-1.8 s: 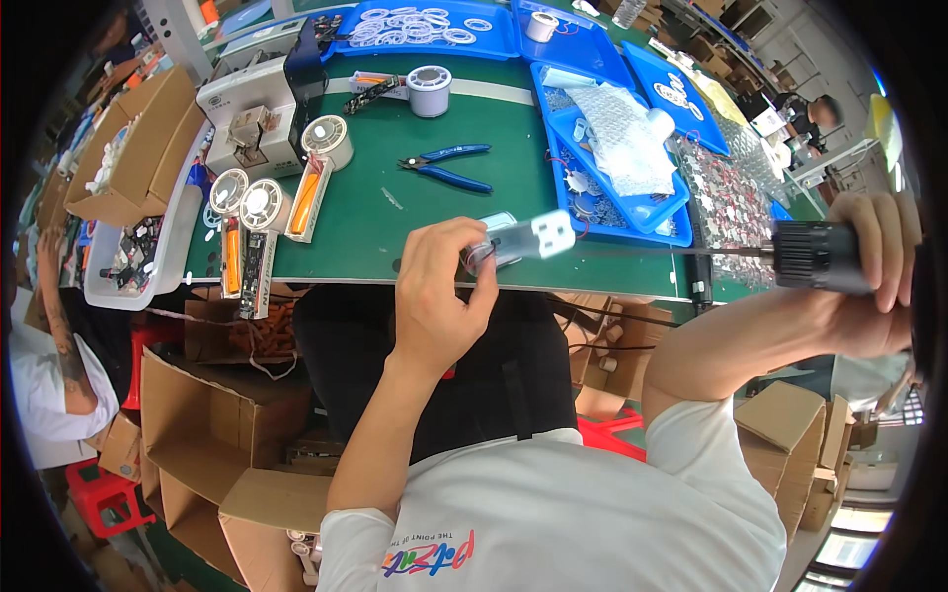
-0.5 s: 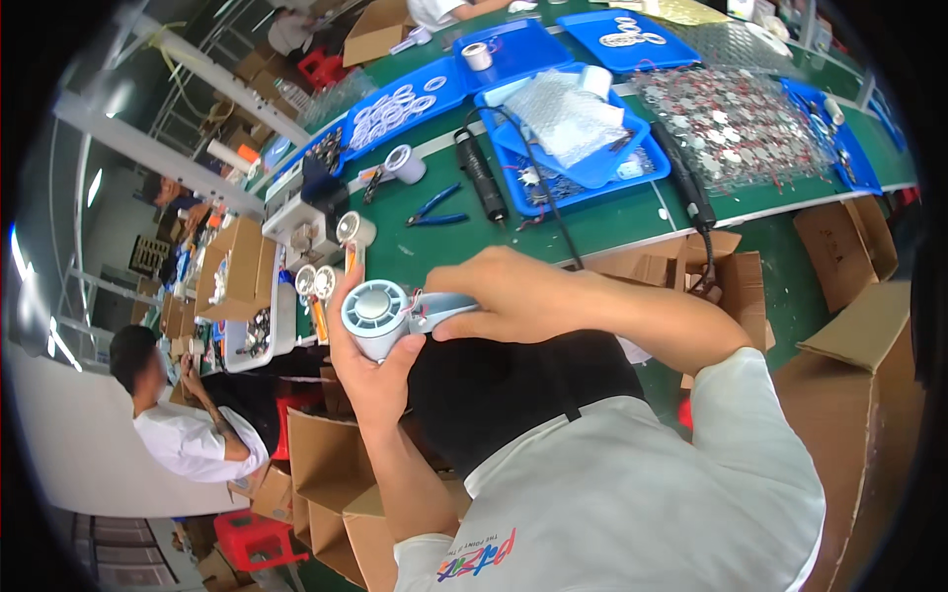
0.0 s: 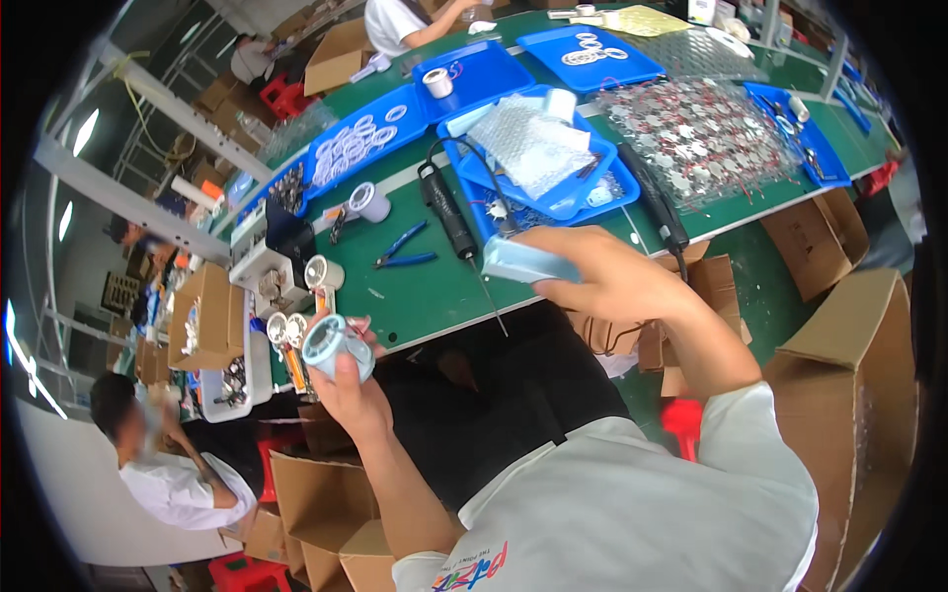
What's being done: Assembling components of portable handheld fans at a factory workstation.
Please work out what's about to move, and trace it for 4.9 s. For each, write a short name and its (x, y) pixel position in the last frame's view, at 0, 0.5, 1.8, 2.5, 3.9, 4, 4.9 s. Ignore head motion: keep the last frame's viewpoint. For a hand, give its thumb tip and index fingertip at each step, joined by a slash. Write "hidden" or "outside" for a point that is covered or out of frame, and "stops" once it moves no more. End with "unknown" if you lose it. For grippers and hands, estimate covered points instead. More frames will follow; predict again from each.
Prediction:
light blue fan head: (338, 349) (327, 364) (348, 455) (286, 446) (590, 354) (586, 353) (373, 408)
light blue fan handle: (530, 263) (468, 439) hidden hidden hidden hidden hidden
clear plastic fan cover: hidden hidden (371, 471) (410, 460) hidden hidden hidden
light blue fan ring: hidden hidden (343, 449) hidden (576, 334) (568, 335) (469, 323)
left hand: (350, 353)/(325, 313) (307, 368)/(307, 345) (362, 467)/(339, 425) (253, 458)/(271, 418) (591, 347)/(587, 300) (587, 355)/(581, 303) (408, 418)/(355, 369)
right hand: (542, 295)/(516, 258) (479, 453)/(471, 440) (368, 469)/(349, 435) (414, 479)/(394, 448) (897, 350)/(903, 355) (913, 323)/(915, 328) (366, 421)/(358, 396)

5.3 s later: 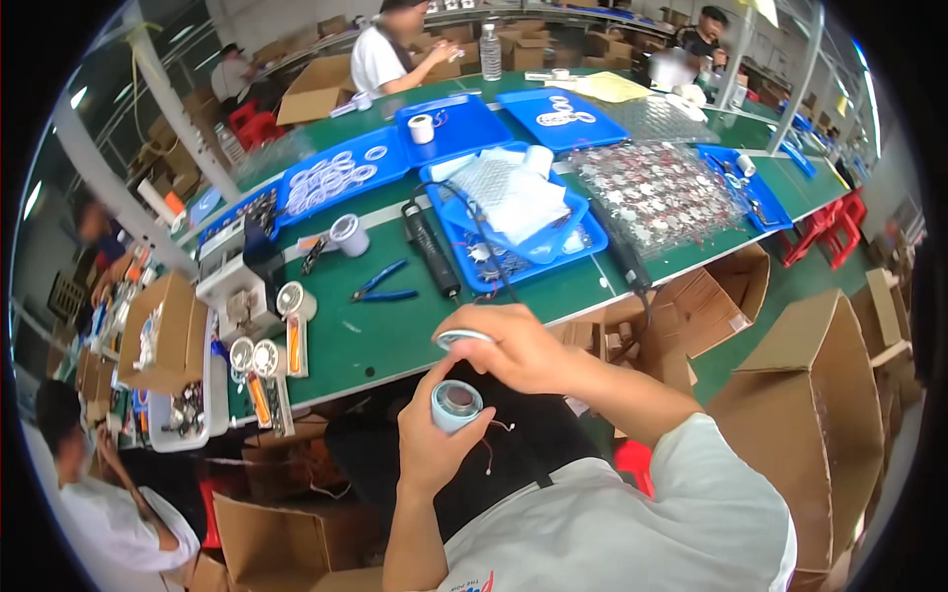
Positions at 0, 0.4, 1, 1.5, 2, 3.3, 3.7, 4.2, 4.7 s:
light blue fan head: (456, 406) (362, 435) (262, 545) (314, 516) (398, 533) (374, 481) (351, 493) (346, 484) (341, 488)
light blue fan ring: (464, 339) (501, 404) hidden hidden hidden hidden hidden hidden hidden
small metal disc with wires: (459, 397) (359, 428) hidden hidden (395, 527) (363, 475) (343, 489) stops
left hand: (485, 418)/(449, 362) (390, 440)/(349, 402) (245, 541)/(240, 525) (312, 513)/(305, 494) (415, 540)/(386, 511) (354, 497)/(361, 450) (356, 503)/(340, 466) (358, 494)/(339, 461) (352, 504)/(329, 463)
right hand: (462, 343)/(453, 340) (488, 406)/(478, 401) (372, 414)/(367, 411) (375, 497)/(364, 491) (432, 530)/(404, 507) (393, 485)/(370, 464) (387, 490)/(369, 474) (388, 491)/(381, 486) (382, 496)/(384, 500)

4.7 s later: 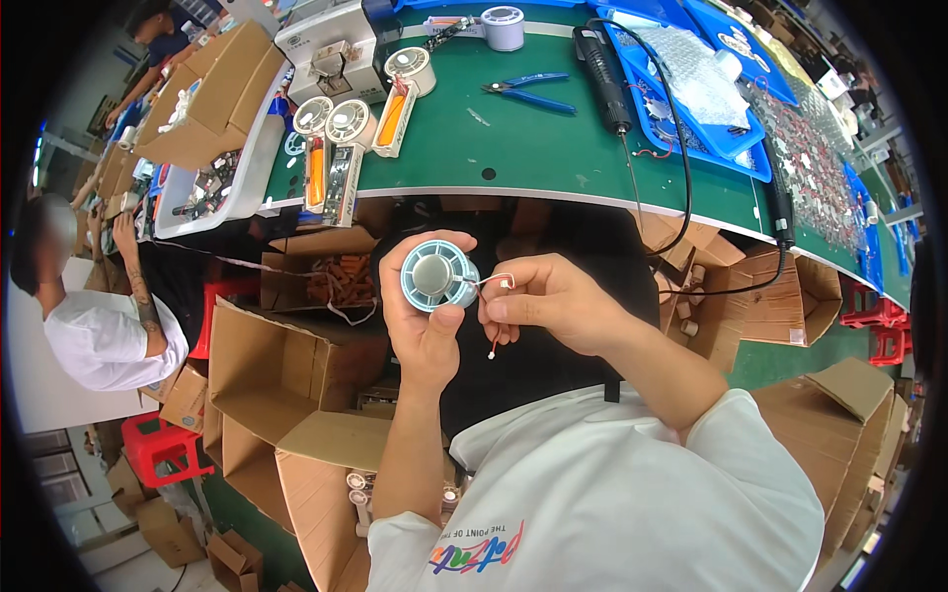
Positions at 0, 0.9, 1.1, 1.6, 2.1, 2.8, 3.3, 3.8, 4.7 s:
light blue fan head: (438, 277) (612, 259) (653, 242) (691, 188) hidden hidden hidden (582, 335) hidden
small metal disc with wires: (431, 274) (856, 171) (870, 170) hidden hidden hidden hidden hidden hidden
left hand: (456, 306)/(428, 234) (637, 253)/(616, 219) (678, 232)/(646, 212) (707, 174)/(676, 177) (662, 150)/(643, 129) (595, 163)/(583, 179) (770, 159)/(726, 161) (607, 373)/(572, 277) (333, 509)/(333, 489)
right hand: (490, 309)/(490, 317) (857, 156)/(851, 156) (889, 171)/(880, 168) (878, 156)/(874, 155) (855, 144)/(855, 144) (851, 145)/(848, 143) unknown

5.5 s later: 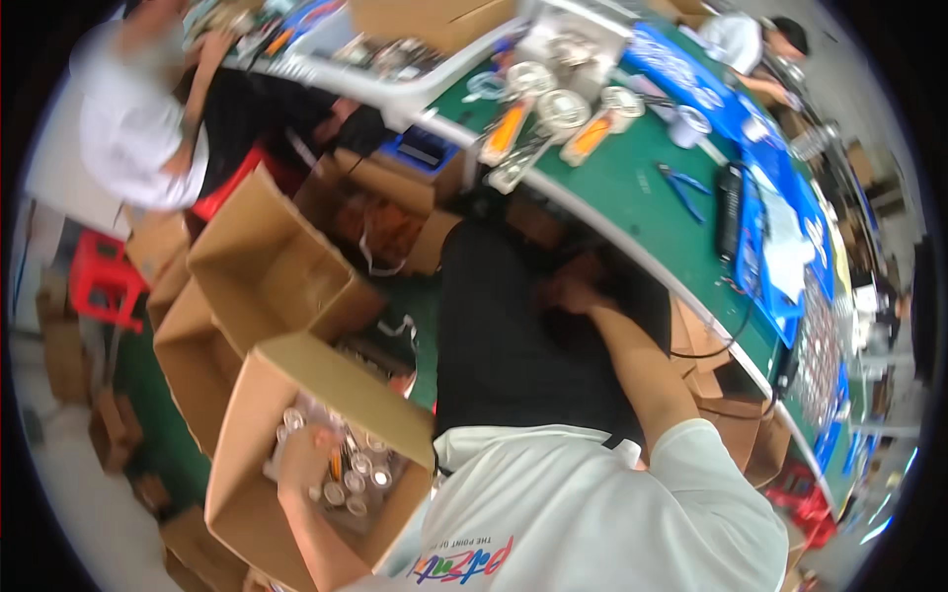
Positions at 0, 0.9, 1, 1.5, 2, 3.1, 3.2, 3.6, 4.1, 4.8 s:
cream handheld fan body: (612, 114) (618, 102) (624, 103) (658, 147) (660, 149) (660, 149) (657, 149) (683, 162) (720, 208) (706, 193)
orange cylindrical battery: (590, 136) (590, 136) (590, 136) (590, 136) (590, 136) (590, 136) (603, 171) (628, 195) (668, 246) (658, 250)
left hand: (319, 453)/(328, 450) (661, 118)/(646, 100) (663, 120)/(649, 104) (694, 151)/(681, 146) (685, 145)/(679, 145) (679, 145)/(668, 135) (681, 154)/(669, 142) (716, 189)/(711, 163) (764, 242)/(759, 222) (742, 193)/(747, 200)
right hand: (538, 303)/(536, 308) (721, 369)/(723, 349) (729, 365)/(732, 345) (740, 323)/(743, 306) (745, 311)/(746, 295) (784, 248)/(786, 236) (781, 241)/(782, 229) (752, 218)/(756, 202) (801, 216)/(805, 213) (776, 231)/(783, 224)

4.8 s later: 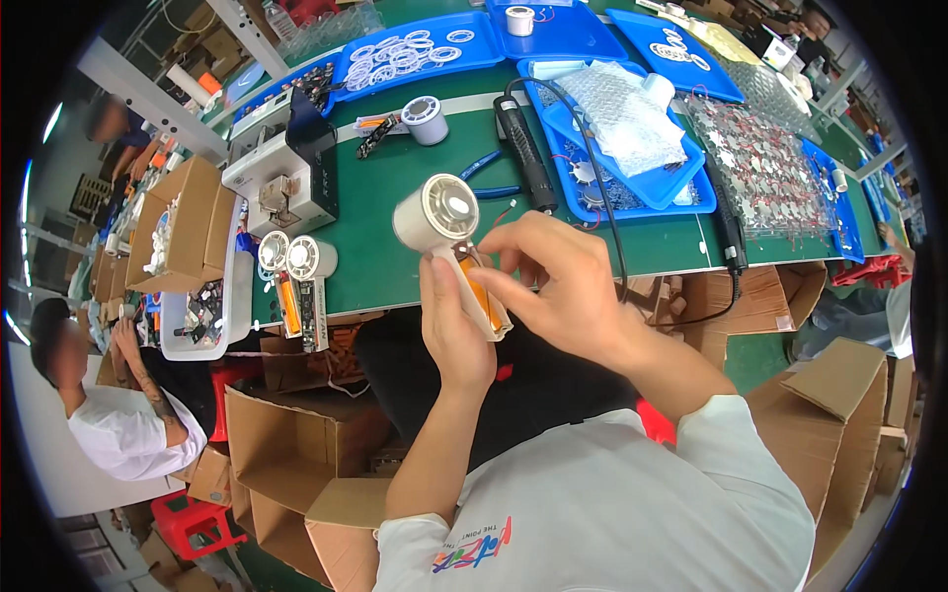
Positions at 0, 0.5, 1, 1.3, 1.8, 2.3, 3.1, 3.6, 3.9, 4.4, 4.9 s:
cream handheld fan body: (447, 237) (433, 248) (432, 247) (445, 248) (465, 236) (462, 226) (466, 219) (458, 229) (461, 219) (466, 229) (474, 217)
orange cylindrical battery: (478, 292) (482, 313) (460, 299) (480, 306) (479, 303) (484, 290) (489, 275) (486, 295) (485, 289) (475, 299) (486, 292)
left hand: (428, 263)/(459, 238) (422, 278)/(448, 245) (410, 278)/(449, 249) (431, 279)/(465, 244) (481, 258)/(511, 239) (443, 256)/(479, 237) (471, 241)/(503, 215) (479, 227)/(515, 208) (492, 229)/(519, 206) (485, 232)/(518, 231) (483, 235)/(505, 235)
right hand: (492, 270)/(488, 258) (478, 271)/(475, 262) (478, 313)/(473, 311) (497, 278)/(494, 268) (564, 211)/(573, 210) (526, 280)/(518, 270) (534, 295)/(527, 244) (554, 311)/(542, 259) (544, 315)/(537, 259) (532, 323)/(522, 269) (535, 317)/(534, 261)

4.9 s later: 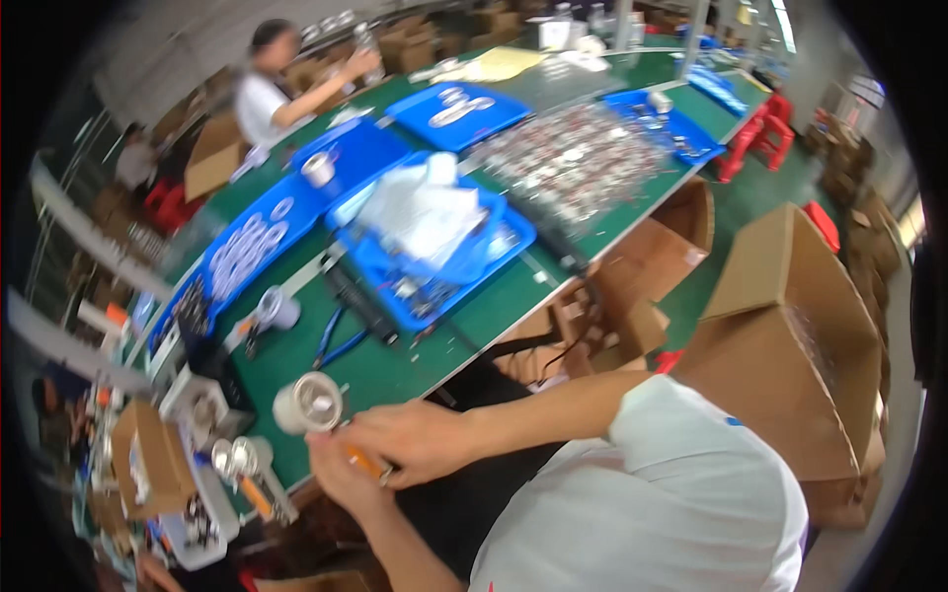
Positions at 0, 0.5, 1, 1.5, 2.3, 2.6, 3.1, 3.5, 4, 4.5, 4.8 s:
cream handheld fan body: (318, 417) (299, 421) (314, 422) (301, 437) (293, 460) (289, 457) (275, 444) (273, 442) stops
orange cylindrical battery: (363, 463) (362, 456) (342, 489) (330, 508) (322, 507) (348, 500) (358, 491) (354, 509) (313, 506) (351, 483) (346, 481)
left hand: (313, 444)/(333, 429) (304, 432)/(324, 407) (294, 469)/(313, 457) (271, 496)/(302, 477) (268, 515)/(298, 488) (269, 500)/(300, 478) (265, 473)/(292, 497) (255, 498)/(278, 525) (329, 514)/(316, 485) (368, 487)/(359, 465) (368, 488)/(355, 471)
right hand: (385, 475)/(347, 447) (385, 471)/(339, 435) (366, 505)/(322, 477) (359, 511)/(304, 492) (344, 514)/(317, 503) (376, 501)/(343, 487) (386, 490)/(364, 478) (384, 513)/(370, 504) (340, 519)/(326, 509) (341, 475)/(331, 469) (341, 467)/(338, 470)

